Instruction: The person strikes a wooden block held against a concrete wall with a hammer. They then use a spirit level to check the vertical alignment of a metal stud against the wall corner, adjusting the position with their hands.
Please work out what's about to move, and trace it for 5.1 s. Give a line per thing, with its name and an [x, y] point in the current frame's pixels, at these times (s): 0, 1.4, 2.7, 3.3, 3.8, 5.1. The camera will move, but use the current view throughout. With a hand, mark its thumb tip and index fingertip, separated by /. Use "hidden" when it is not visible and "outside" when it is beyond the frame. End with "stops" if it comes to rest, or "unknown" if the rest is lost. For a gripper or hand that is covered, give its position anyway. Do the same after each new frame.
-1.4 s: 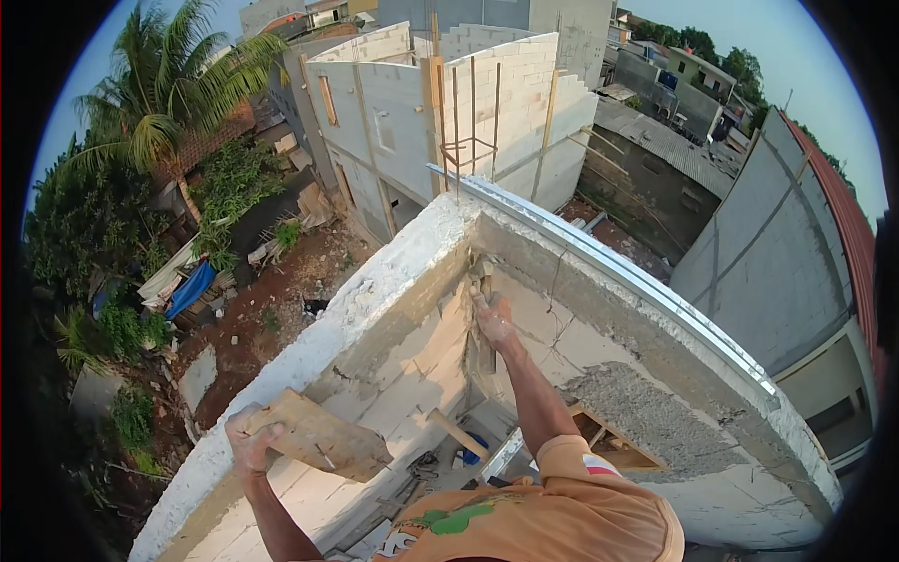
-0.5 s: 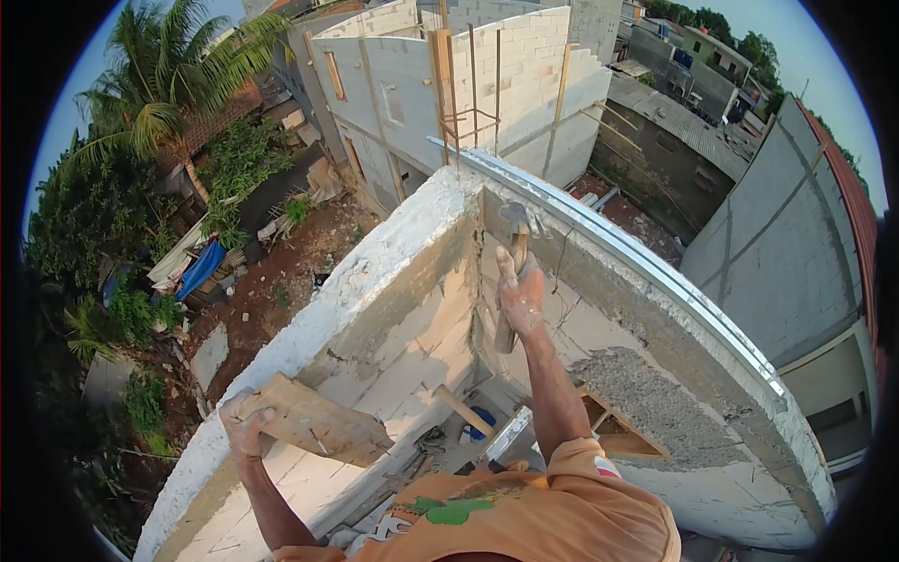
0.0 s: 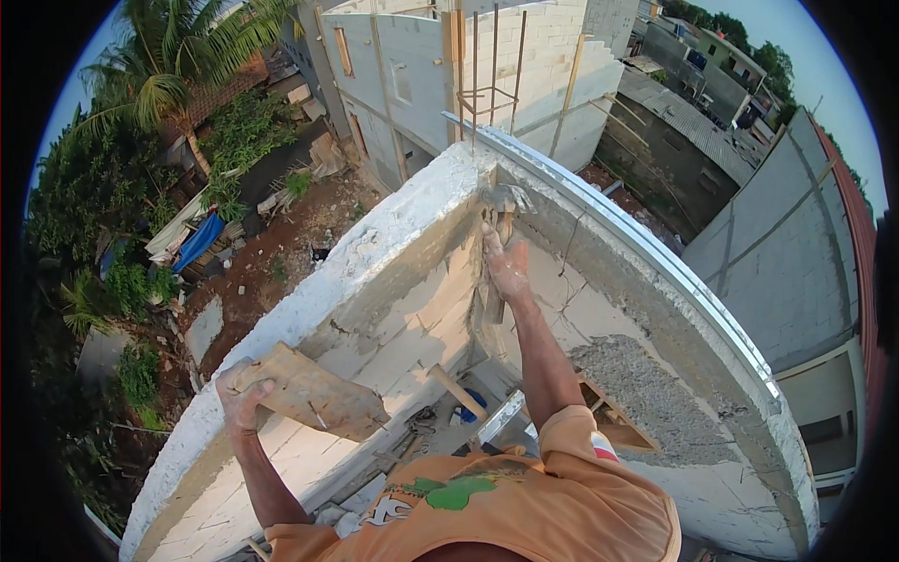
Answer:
claw hammer with wooden handle: [503, 239] [487, 256] [539, 194] [531, 292] [529, 230] [520, 289]
right hand: [481, 236]/[489, 260] [467, 247]/[484, 259] [511, 194]/[533, 202] [511, 294]/[527, 300] [505, 224]/[524, 232] [500, 290]/[517, 291]

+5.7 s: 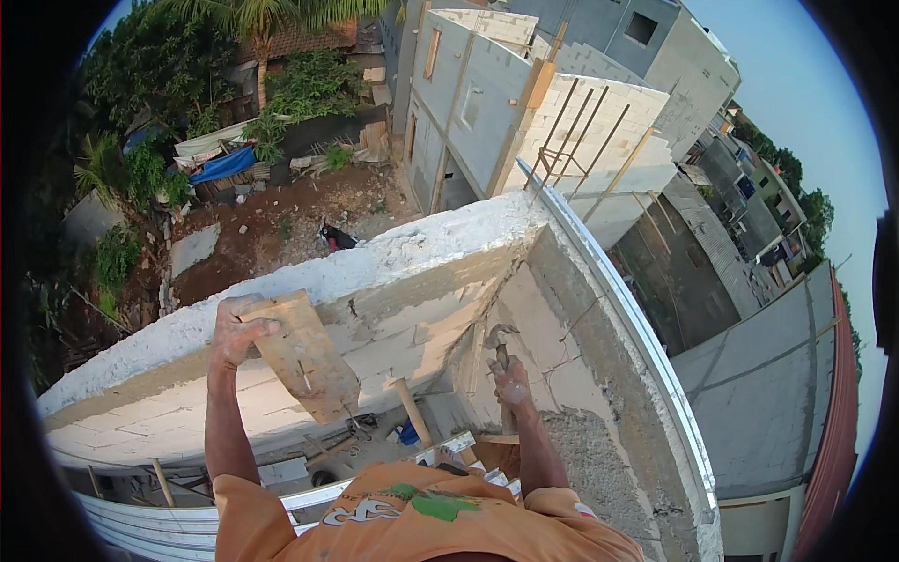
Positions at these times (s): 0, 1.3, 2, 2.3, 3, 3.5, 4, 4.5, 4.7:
claw hammer with wooden handle: [503, 365] [515, 310] [508, 317] [568, 290] [511, 363] [496, 414] [498, 429] [487, 415] [490, 410]
wooden plank with nails: [305, 357] [305, 359] [306, 358] [303, 357] [303, 354] [310, 359] [335, 436] [345, 442] [351, 440]
left hand: [274, 328]/[271, 323] [269, 327]/[260, 326] [267, 325]/[256, 323] [264, 326]/[253, 324] [279, 324]/[273, 319] [296, 338]/[286, 331] [323, 429]/[317, 421] [321, 439]/[316, 436] [324, 437]/[318, 437]
right hand: [492, 357]/[502, 364] [505, 296]/[519, 305] [504, 300]/[513, 310] [549, 272]/[559, 271] [492, 360]/[499, 368] [478, 424]/[491, 426] [483, 437]/[494, 437] [479, 418]/[491, 418] [483, 413]/[493, 414]

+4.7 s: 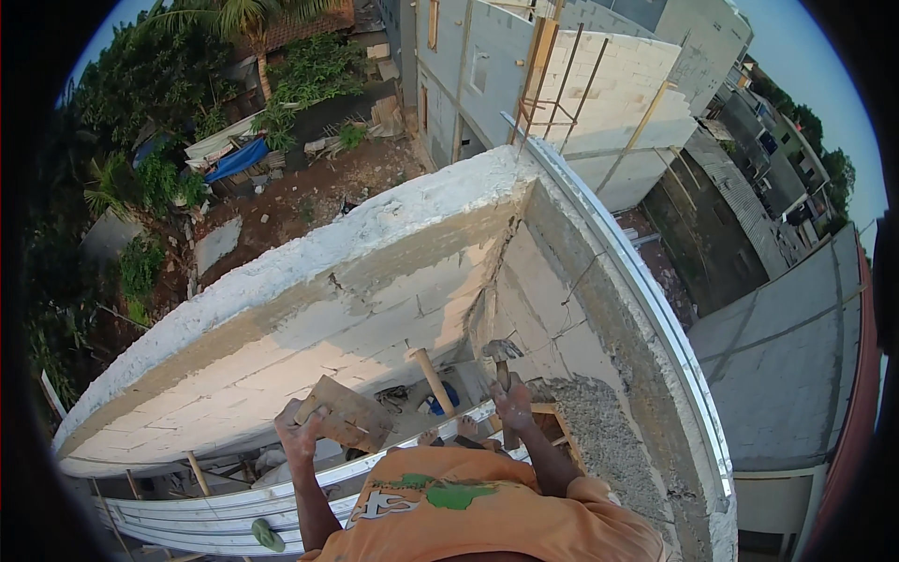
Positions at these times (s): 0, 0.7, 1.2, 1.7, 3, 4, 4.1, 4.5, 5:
claw hammer with wooden handle: [504, 379] [371, 255] [275, 268] [275, 272] [287, 271] stops
wooden plank with nails: [347, 414] [300, 454] [268, 482] [268, 492] [147, 350] [138, 365] stops
left hand: [321, 413]/[316, 413] [328, 429]/[321, 422] [288, 460]/[286, 454] [257, 495]/[259, 488] [139, 445]/[145, 443] [127, 451]/[136, 442] [128, 453]/[137, 442] [132, 457]/[139, 447] [133, 463]/[143, 449]
right hand: [490, 383]/[501, 384] [376, 271]/[367, 236] [285, 283]/[268, 253] [294, 271]/[268, 243] [454, 385]/[456, 375] [459, 389]/[465, 378] stops

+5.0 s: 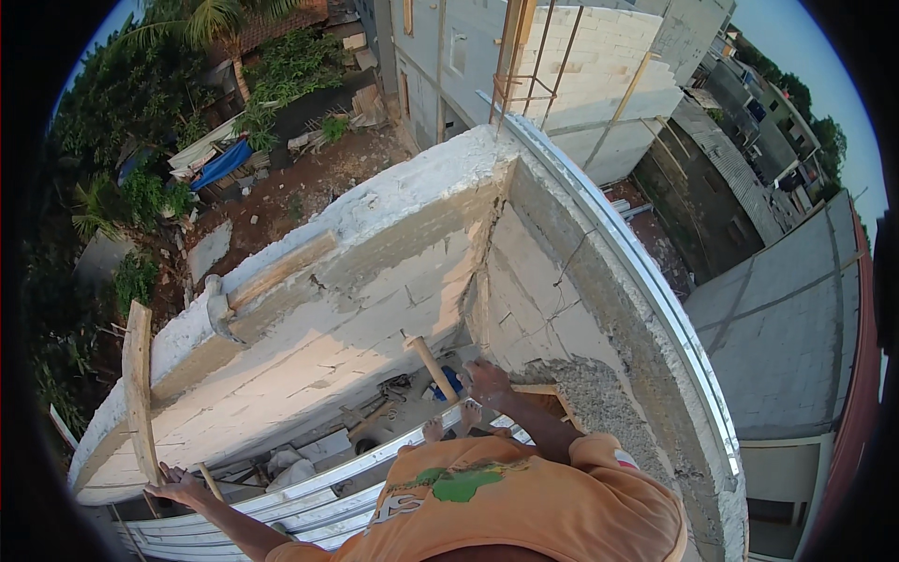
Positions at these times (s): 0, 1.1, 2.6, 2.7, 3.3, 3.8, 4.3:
small metal nail: hidden hidden [346, 415] [344, 410] [390, 397] [397, 395] [371, 387]
left hand: [146, 485]/[153, 469] [158, 488]/[173, 472] [306, 395]/[314, 377] [305, 394]/[314, 377] [392, 403]/[389, 391] [402, 396]/[399, 399] [372, 389]/[377, 389]
right hand: [461, 379]/[466, 368] [464, 380]/[468, 369] [354, 421]/[367, 415] [355, 418]/[368, 412] [408, 396]/[412, 392] [412, 386]/[421, 383] [445, 383]/[455, 381]

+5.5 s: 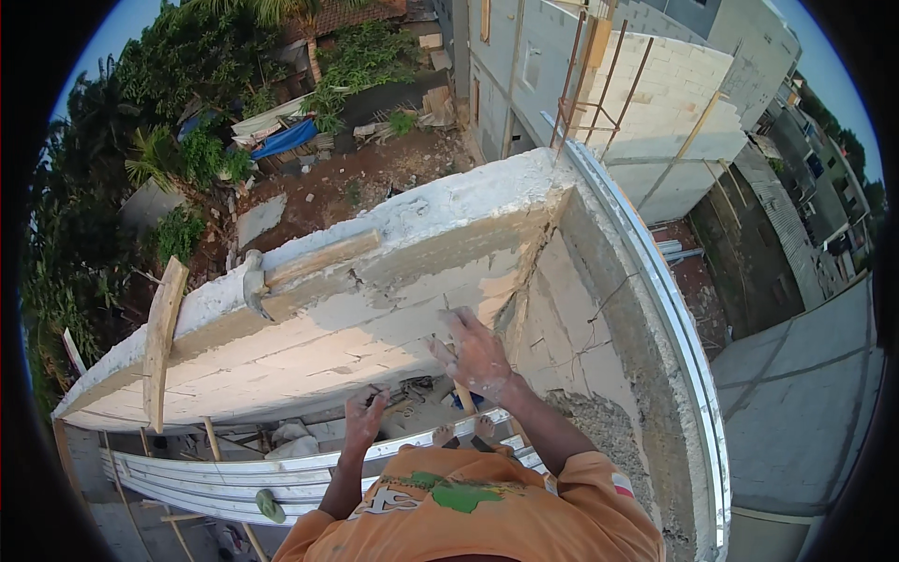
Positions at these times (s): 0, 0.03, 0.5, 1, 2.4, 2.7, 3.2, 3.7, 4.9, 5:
claw hammer with wooden handle: [308, 264] [308, 264] [299, 268] [298, 269] [540, 410] [553, 399] [609, 311] [620, 265] [593, 229] [603, 224]
small metal nail: [374, 392] [373, 392] [342, 407] [346, 412] [538, 185] [541, 186] [546, 191] stops
left hand: [385, 393]/[389, 391] [383, 395]/[387, 393] [354, 406]/[361, 410] [348, 406]/[355, 418] [552, 195]/[544, 188] [552, 196]/[546, 189] [546, 200]/[549, 193] [553, 201]/[553, 192] [551, 204]/[550, 197] [549, 207]/[548, 199]
right hand: [433, 345]/[442, 317] [422, 339]/[432, 307] [329, 280]/[328, 242] [324, 271]/[323, 250] [524, 419]/[532, 423] [532, 402]/[542, 389] [584, 320]/[600, 308] [592, 274]/[621, 261] [580, 244]/[603, 245] [583, 242]/[605, 244]

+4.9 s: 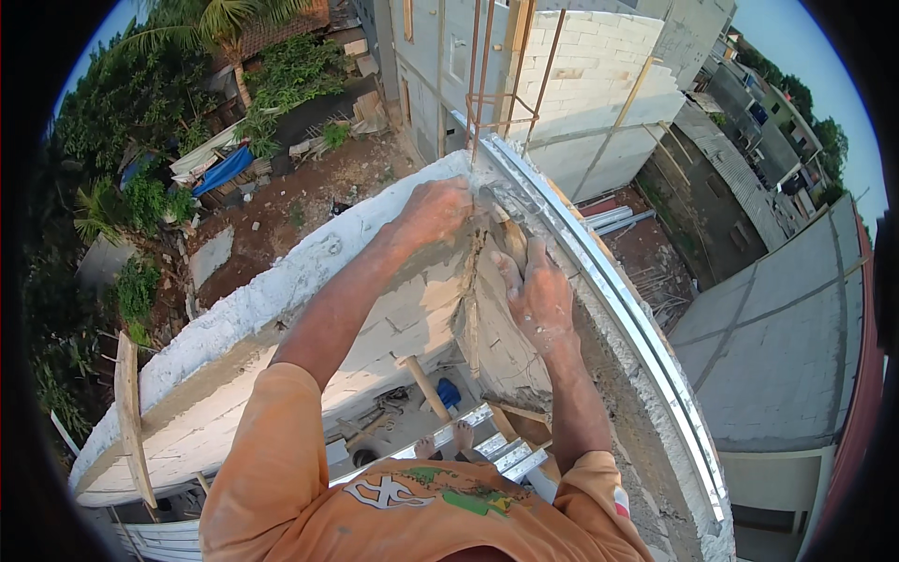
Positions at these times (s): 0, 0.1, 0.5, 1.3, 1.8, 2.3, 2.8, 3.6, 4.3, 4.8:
claw hammer with wooden handle: [514, 242] [525, 235] [528, 247] [517, 300] [539, 273] [520, 264] [512, 259] [528, 283] [522, 295] [514, 328]
small metal nail: [471, 201] [470, 199] [471, 205] [461, 210] [466, 211] [468, 208] [470, 208] [459, 198] [458, 206] [459, 221]
left hand: [472, 212]/[470, 204] [471, 216]/[469, 207] [475, 219]/[472, 209] [470, 220]/[464, 209] [461, 218]/[470, 210] [457, 216]/[461, 214] [464, 220]/[465, 216] [473, 205]/[462, 198] [473, 215]/[467, 205] [466, 230]/[457, 218]
right hand: [504, 259]/[531, 253] [506, 256]/[533, 252] [513, 264]/[536, 263] [501, 311]/[522, 315] [518, 285]/[541, 288] [500, 275]/[523, 282] [497, 271]/[522, 280] [511, 292]/[532, 303] [507, 302]/[527, 307] [499, 333]/[517, 338]

